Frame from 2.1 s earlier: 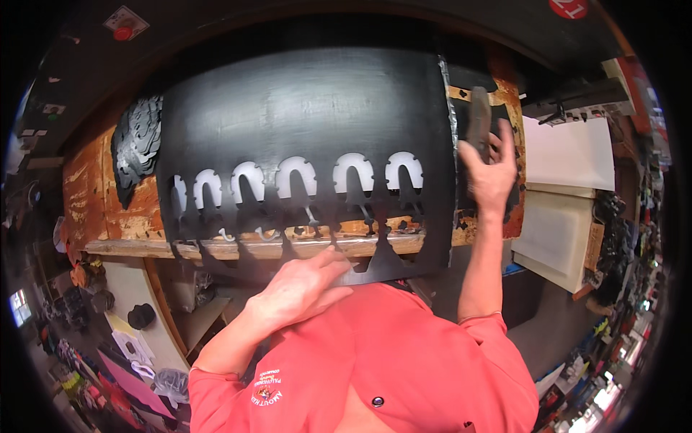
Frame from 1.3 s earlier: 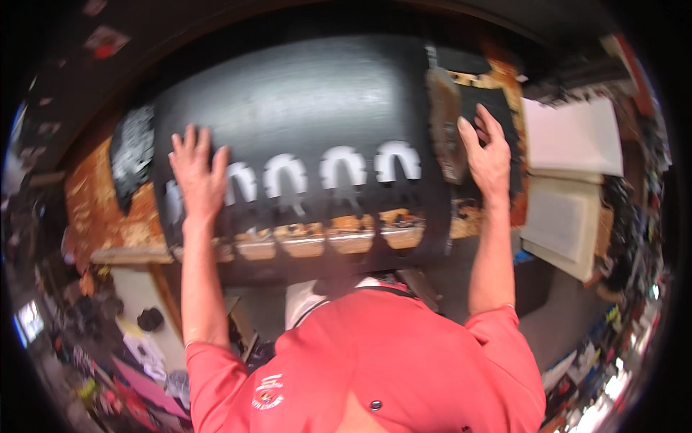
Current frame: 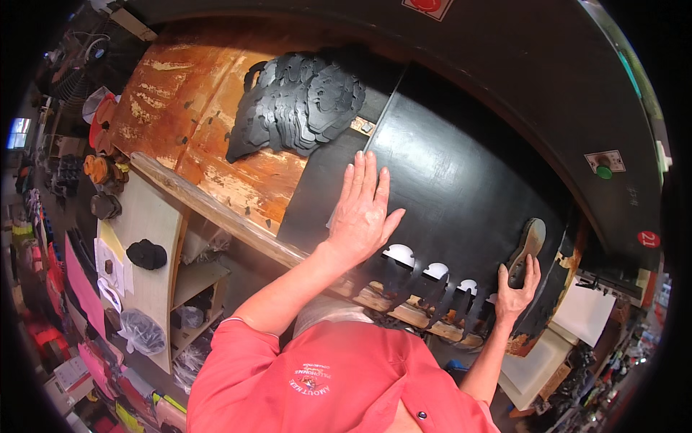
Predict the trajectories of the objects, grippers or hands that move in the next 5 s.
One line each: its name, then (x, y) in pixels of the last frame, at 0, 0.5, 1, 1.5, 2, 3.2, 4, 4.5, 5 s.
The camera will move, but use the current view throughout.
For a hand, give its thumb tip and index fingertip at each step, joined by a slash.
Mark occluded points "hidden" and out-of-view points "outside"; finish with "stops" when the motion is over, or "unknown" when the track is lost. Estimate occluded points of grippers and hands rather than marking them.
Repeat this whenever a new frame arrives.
sole-shaped metal cutting die: (527, 251) (525, 247) (416, 147) (406, 143) (391, 161) hidden (391, 179) (409, 148) (437, 161)
large black rubber sheet: (454, 200) (448, 217) (467, 217) (458, 219) stops
worn wooden sliding press table: (319, 222) (319, 222) (319, 222) (319, 222) (344, 213) (348, 199) (329, 213) (328, 220) (328, 220)
left hand: (396, 213)/(383, 170) (363, 211)/(370, 174) (357, 203)/(372, 167) (353, 201)/(366, 165) (361, 264)/(360, 265) (370, 236)/(358, 238) (370, 259)/(362, 258) (358, 197)/(368, 179) (410, 199)/(405, 207)
right hand: (504, 269)/(529, 255) (503, 265)/(528, 249) (389, 182)/(418, 151) (371, 178)/(403, 148) (363, 202)/(392, 161) outside (404, 229)/(417, 220) (382, 182)/(416, 147) (441, 179)/(446, 151)

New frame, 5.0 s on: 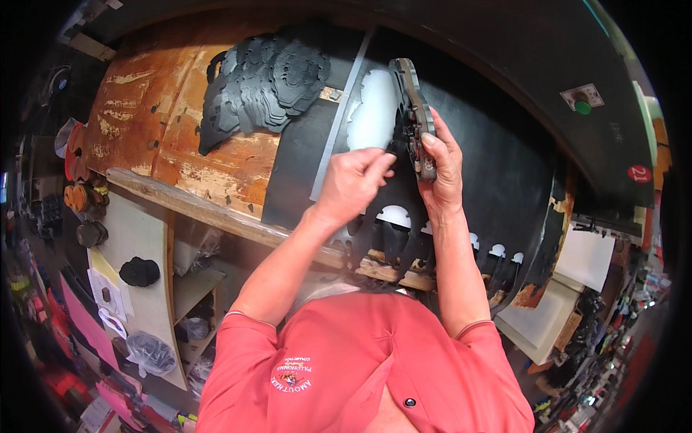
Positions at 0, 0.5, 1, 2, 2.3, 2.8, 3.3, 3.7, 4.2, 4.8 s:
sole-shaped metal cutting die: (413, 117) (415, 121) (415, 121) (412, 122) (423, 129) (418, 130) (412, 138) (411, 152) stops
worn wooden sliding press table: (314, 206) (314, 206) (314, 206) (314, 206) (314, 206) (314, 206) (349, 213) (356, 223) (360, 246) (337, 253)
black cut rubber sole piece: (398, 124) (329, 148) (308, 116) (292, 62) (294, 67) (299, 76) hidden hidden hidden hidden
left hand: (392, 159)/(388, 169) (309, 187)/(307, 204) (269, 141)/(274, 141) (272, 79)/(286, 90) (279, 87)/(267, 118) (370, 174)/(369, 168) (370, 239)/(367, 241) (366, 226)/(358, 229) (368, 225)/(360, 225) (371, 228)/(363, 225)
right hand: (421, 135)/(421, 109) (429, 142)/(420, 113) (428, 146)/(418, 115) (422, 145)/(414, 115) (426, 156)/(437, 120) (396, 166)/(421, 131) (395, 159)/(426, 134) (561, 221)/(561, 219) (472, 381)/(471, 384) outside

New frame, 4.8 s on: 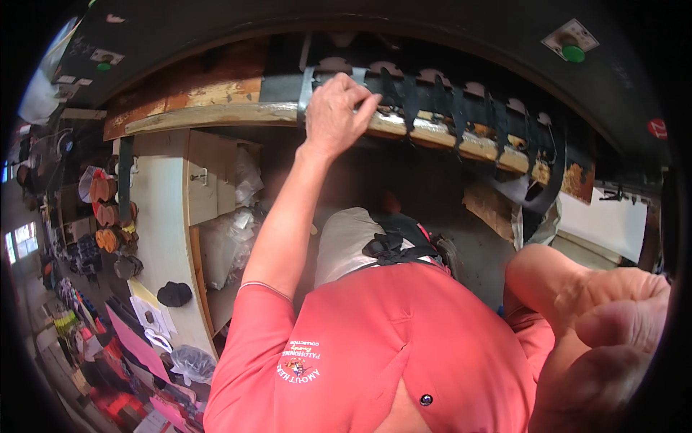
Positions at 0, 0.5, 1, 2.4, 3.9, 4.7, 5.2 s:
sole-shaped metal cutting die: (394, 34) (394, 34) (397, 13) (423, 21) (437, 31) hidden hidden
worn wooden sliding press table: (335, 97) (329, 56) outside outside (354, 62) (369, 98) (365, 104)
black cut rubber sole piece: hidden hidden (381, 22) (279, 15) hidden hidden hidden
left hand: (374, 98)/(366, 100) (373, 103)/(368, 105) (365, 54)/(368, 35) (266, 26)/(267, 33) (391, 108)/(387, 101) (389, 99)/(381, 100) (396, 97)/(383, 100)
right hand: (544, 401)/(530, 428) (410, 29)/(413, 6) (387, 37)/(402, 12) (430, 22)/(426, 20) (427, 61)/(445, 34) (549, 57)/(550, 59) (486, 112)/(488, 114)

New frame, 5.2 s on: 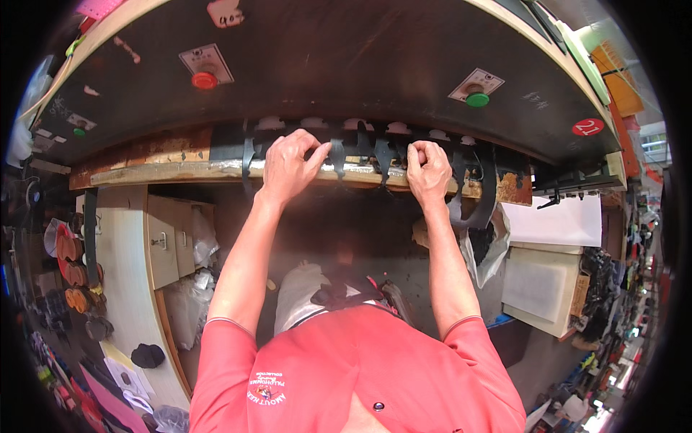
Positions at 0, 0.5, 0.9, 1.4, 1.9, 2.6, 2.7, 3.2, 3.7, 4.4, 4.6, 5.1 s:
sole-shaped metal cutting die: hidden hidden (365, 84) (380, 78) (398, 81) (405, 81) (406, 80) (408, 83) (408, 83) (407, 84) (408, 86) (411, 90)
worn wooden sliding press table: (297, 157) (288, 150) (289, 143) stops
black cut rubber sole piece: hidden hidden hidden (362, 79) (362, 79) (362, 79) (362, 79) (364, 78) (312, 78) (271, 66) (258, 77) (240, 53)
left hand: (326, 147)/(315, 150) (328, 159)/(316, 164) (337, 123)/(336, 110) (349, 118)/(346, 94) (362, 102)/(352, 78) (355, 94)/(348, 111) (358, 93)/(349, 111) (382, 87)/(383, 102) (288, 79)/(293, 85) (242, 76)/(250, 85) (242, 90)/(250, 94) (231, 59)/(241, 66)
right hand: (412, 147)/(414, 149) (420, 156)/(420, 157) (366, 106)/(388, 80) (377, 94)/(386, 75) (406, 91)/(403, 77) (418, 91)/(407, 79) (419, 90)/(407, 79) (419, 95)/(411, 83) (421, 94)/(409, 81) (418, 98)/(411, 82) (416, 100)/(412, 85) (418, 102)/(415, 90)

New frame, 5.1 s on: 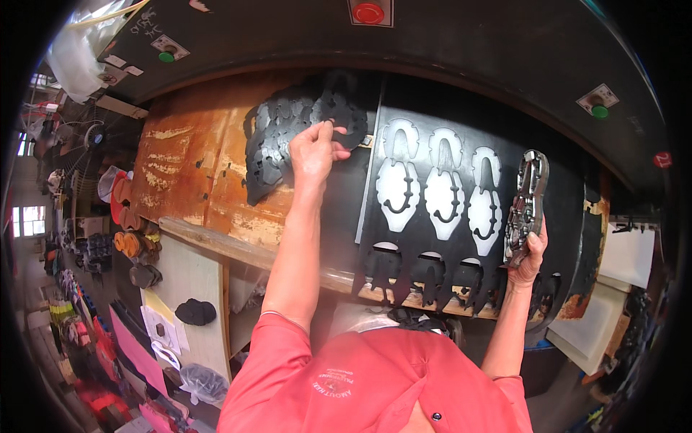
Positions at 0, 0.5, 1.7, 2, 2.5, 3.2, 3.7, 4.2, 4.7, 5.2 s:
sole-shaped metal cutting die: (527, 208) (519, 204) (498, 189) (496, 186) (499, 217) (499, 217) (499, 217) (493, 179) (522, 190) (530, 188)
worn wooden sliding press table: (346, 227) (346, 227) (346, 227) (389, 248) (401, 234) (408, 239) (408, 249) stops
black cut rubber sole piece: (339, 111) (354, 123) hidden hidden hidden hidden hidden hidden hidden hidden
left hand: (329, 119)/(341, 127) (462, 197)/(465, 162) (432, 211)/(437, 187) (445, 291)/(450, 287) (442, 269)/(439, 272) (446, 265)/(438, 266) (446, 277)/(439, 277) (467, 193)/(477, 172) (516, 234)/(509, 200) (498, 206)/(498, 196)
right hand: (530, 235)/(529, 199) (521, 231)/(523, 195) (486, 229)/(503, 195) (482, 222)/(501, 192) (592, 216)/(590, 219) (520, 272)/(520, 277) (518, 279)/(517, 281) (474, 211)/(498, 174) (524, 208)/(524, 177) (537, 201)/(532, 175)

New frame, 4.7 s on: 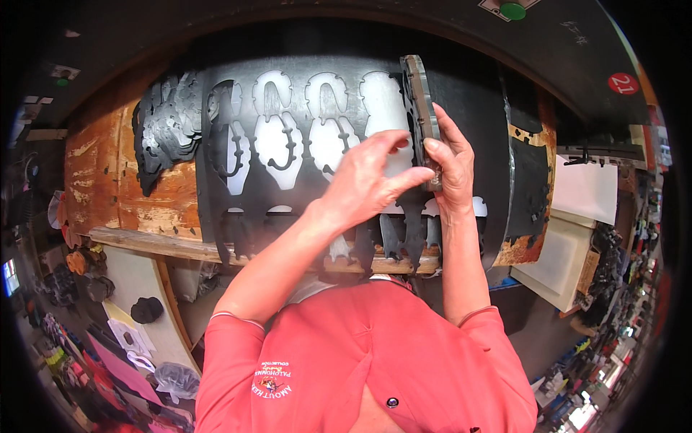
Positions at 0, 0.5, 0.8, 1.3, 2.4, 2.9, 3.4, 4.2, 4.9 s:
sole-shaped metal cutting die: (421, 121) (433, 118) (437, 118) (434, 122) (462, 128) (449, 119) (433, 122) hidden hidden
worn wooden sliding press table: (303, 211) (303, 211) (303, 211) (303, 211) (303, 211) (303, 211) (303, 211) (323, 213) (322, 213)
black cut rubber sole piece: (408, 119) (407, 128) (411, 126) (353, 104) (186, 104) (186, 104) (186, 104) hidden hidden
left hand: (419, 173)/(404, 134) (391, 143)/(393, 132) (418, 142)/(413, 128) (318, 116)/(318, 120) (326, 127)/(301, 84) (308, 104)/(296, 69) (302, 135)/(295, 107) (359, 221)/(350, 223) (365, 225)/(349, 227)
right hand: (425, 142)/(426, 108) (443, 131)/(438, 104) (448, 136)/(441, 107) (443, 142)/(436, 111) (453, 152)/(469, 123) (431, 153)/(451, 119) (416, 163)/(444, 130) (493, 184)/(492, 182) (438, 213)/(440, 213)

